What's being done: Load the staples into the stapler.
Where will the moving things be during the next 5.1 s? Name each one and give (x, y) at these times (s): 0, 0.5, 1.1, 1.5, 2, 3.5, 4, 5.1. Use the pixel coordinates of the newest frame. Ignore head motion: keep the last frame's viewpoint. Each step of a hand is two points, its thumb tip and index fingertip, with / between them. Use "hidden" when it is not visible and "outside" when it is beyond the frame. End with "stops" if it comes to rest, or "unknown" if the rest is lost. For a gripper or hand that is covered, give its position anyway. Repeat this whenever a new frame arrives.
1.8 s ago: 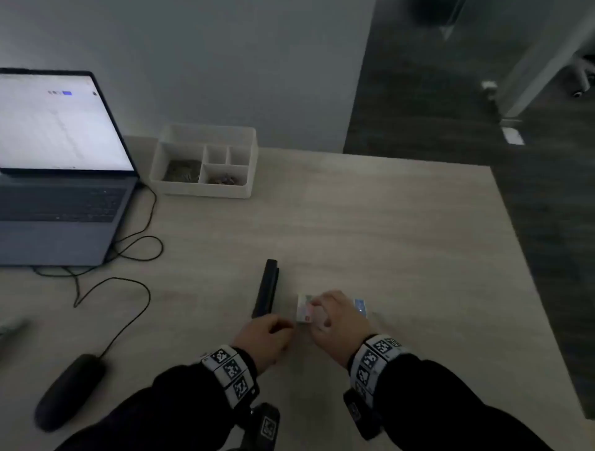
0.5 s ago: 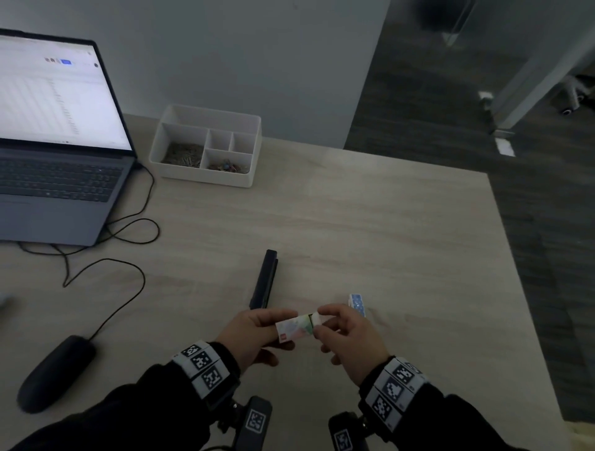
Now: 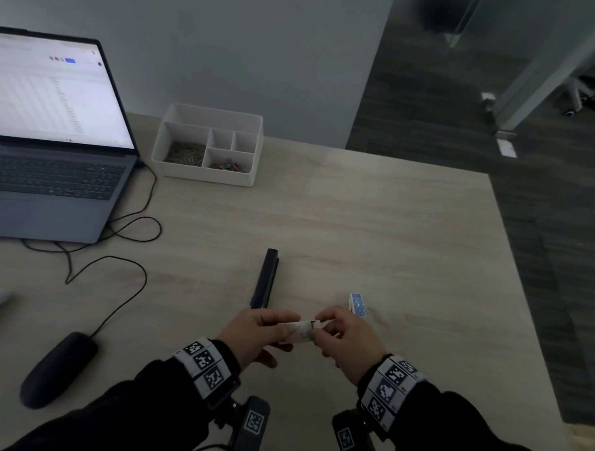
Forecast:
black stapler: (266, 278) (266, 278) (266, 278) (266, 278) (266, 278) (266, 278) (266, 278) (310, 282)
white cardboard staple box: (301, 331) (305, 334) (297, 324) (293, 319) (297, 317) (290, 357) (291, 365) (291, 365)
left hand: (293, 327)/(299, 319) (300, 339)/(307, 312) (295, 313)/(281, 318) (285, 310)/(271, 317) (290, 313)/(275, 319) (284, 345)/(280, 337) (275, 331)/(266, 333) (315, 309)/(300, 296)
right hand: (313, 331)/(314, 323) (317, 320)/(313, 325) (301, 334)/(308, 312) (310, 332)/(313, 336) (314, 317)/(317, 322) (333, 346)/(342, 348) (330, 346)/(339, 343) (309, 286)/(309, 291)

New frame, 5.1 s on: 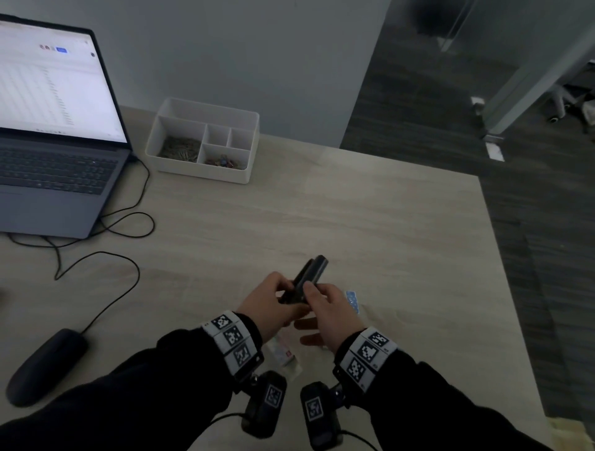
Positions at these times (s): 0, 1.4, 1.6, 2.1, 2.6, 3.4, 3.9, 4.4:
black stapler: (306, 279) (317, 307) (311, 307) (272, 298) (275, 301) (280, 299) (294, 303) (297, 307)
longer staple strip: hidden (329, 346) (329, 346) hidden hidden hidden (297, 303) (301, 305)
left hand: (311, 305)/(295, 293) (296, 303)/(314, 295) (296, 311)/(309, 289) (270, 289)/(278, 283) (271, 286)/(283, 290) (277, 284)/(292, 297) (287, 287)/(304, 301) (293, 291)/(310, 313)
right hand: (305, 283)/(304, 288) (354, 262)/(360, 258) (354, 259)/(353, 254) (323, 350)/(326, 338) (334, 346)/(326, 338) (326, 342)/(326, 333) (301, 299)/(302, 304) (304, 302)/(306, 308)

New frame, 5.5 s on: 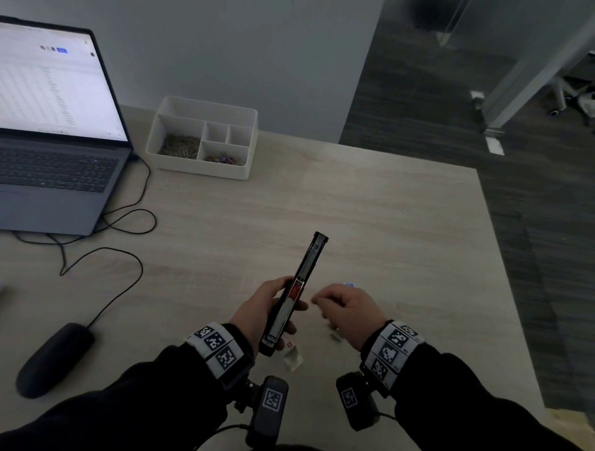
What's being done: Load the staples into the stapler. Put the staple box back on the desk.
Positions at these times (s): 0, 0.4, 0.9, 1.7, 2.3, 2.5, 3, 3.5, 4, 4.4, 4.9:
black stapler: (294, 294) (292, 294) (293, 295) (294, 295) (293, 293) (294, 293) (295, 294) (295, 292) (305, 294) (280, 318) (270, 295)
left hand: (287, 278)/(303, 285) (289, 279)/(301, 287) (288, 280)/(302, 289) (289, 280)/(308, 292) (287, 279)/(306, 288) (288, 278)/(307, 290) (290, 280)/(307, 286) (289, 278)/(307, 287) (296, 282)/(312, 280) (278, 268)/(309, 296) (285, 298)/(275, 284)
right hand: (320, 299)/(312, 304) (334, 333)/(335, 330) (319, 306)/(319, 306) (301, 287)/(301, 290) (292, 301)/(289, 306) (302, 286)/(302, 293) (302, 288)/(301, 294) (292, 305)/(287, 313) (340, 249)/(330, 252) (297, 295)/(290, 281) (339, 282)/(336, 268)

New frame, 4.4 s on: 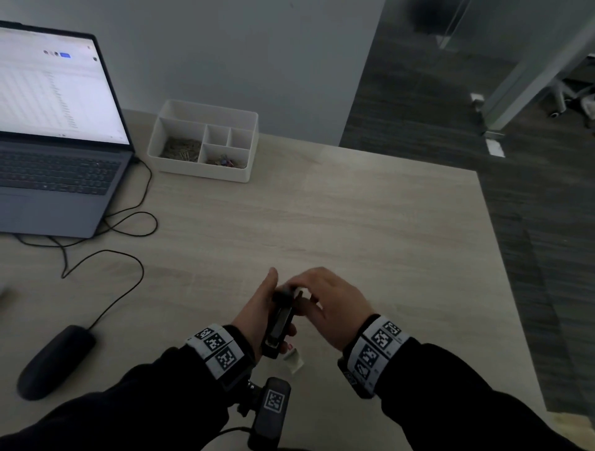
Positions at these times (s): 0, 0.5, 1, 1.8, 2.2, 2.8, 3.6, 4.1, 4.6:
black stapler: (281, 321) (271, 297) (270, 269) (274, 245) (267, 264) stops
small blue and white stapler: (352, 292) (352, 292) (350, 292) (330, 285) (313, 287) (296, 285) (296, 285) (303, 288) (303, 289)
short staple strip: (334, 329) (334, 329) (334, 329) (334, 329) (334, 329) (334, 329) (325, 300) hidden hidden
left hand: (279, 270)/(309, 298) (285, 300)/(276, 286) (278, 272)/(267, 265) (283, 259)/(286, 259) (310, 289)/(315, 273) (291, 289)/(300, 287) (293, 290)/(300, 287) (298, 293)/(309, 290) (298, 295)/(309, 292)
right hand: (298, 297)/(290, 283) (339, 284)/(336, 271) (348, 289)/(353, 279) (335, 291)/(335, 279) (324, 292)/(317, 285) (328, 288)/(332, 293) (326, 299)/(325, 299) (307, 290)/(305, 292) (308, 292)/(306, 293)

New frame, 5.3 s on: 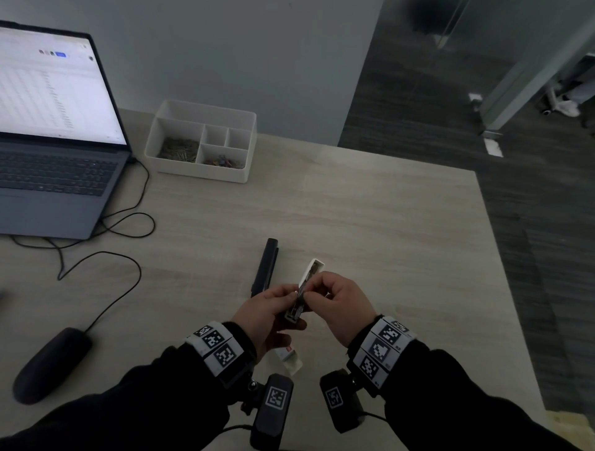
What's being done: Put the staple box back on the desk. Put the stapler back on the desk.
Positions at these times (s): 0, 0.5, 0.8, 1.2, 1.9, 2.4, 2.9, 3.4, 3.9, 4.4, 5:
white cardboard staple box: (288, 358) (288, 358) (288, 358) (288, 358) (288, 358) (289, 357) (301, 325) (297, 324) (302, 327) (351, 289) (343, 284)
left hand: (298, 295)/(310, 292) (296, 291)/(307, 286) (299, 294)/(311, 291) (308, 306)/(315, 297) (262, 319)/(265, 308) (281, 350)/(299, 332) (298, 336)/(302, 314) (302, 334)/(307, 309) (310, 338)/(315, 307) (265, 296)/(257, 308) (264, 278)/(263, 281)
right hand: (306, 293)/(304, 295) (320, 277)/(319, 283) (319, 271)/(314, 268) (299, 320)/(295, 300) (302, 289)/(309, 278) (322, 315)/(326, 305) (324, 327)/(320, 325) (314, 326)/(320, 328) (308, 325)/(317, 328) (355, 299)/(360, 300) (347, 295)/(350, 297)

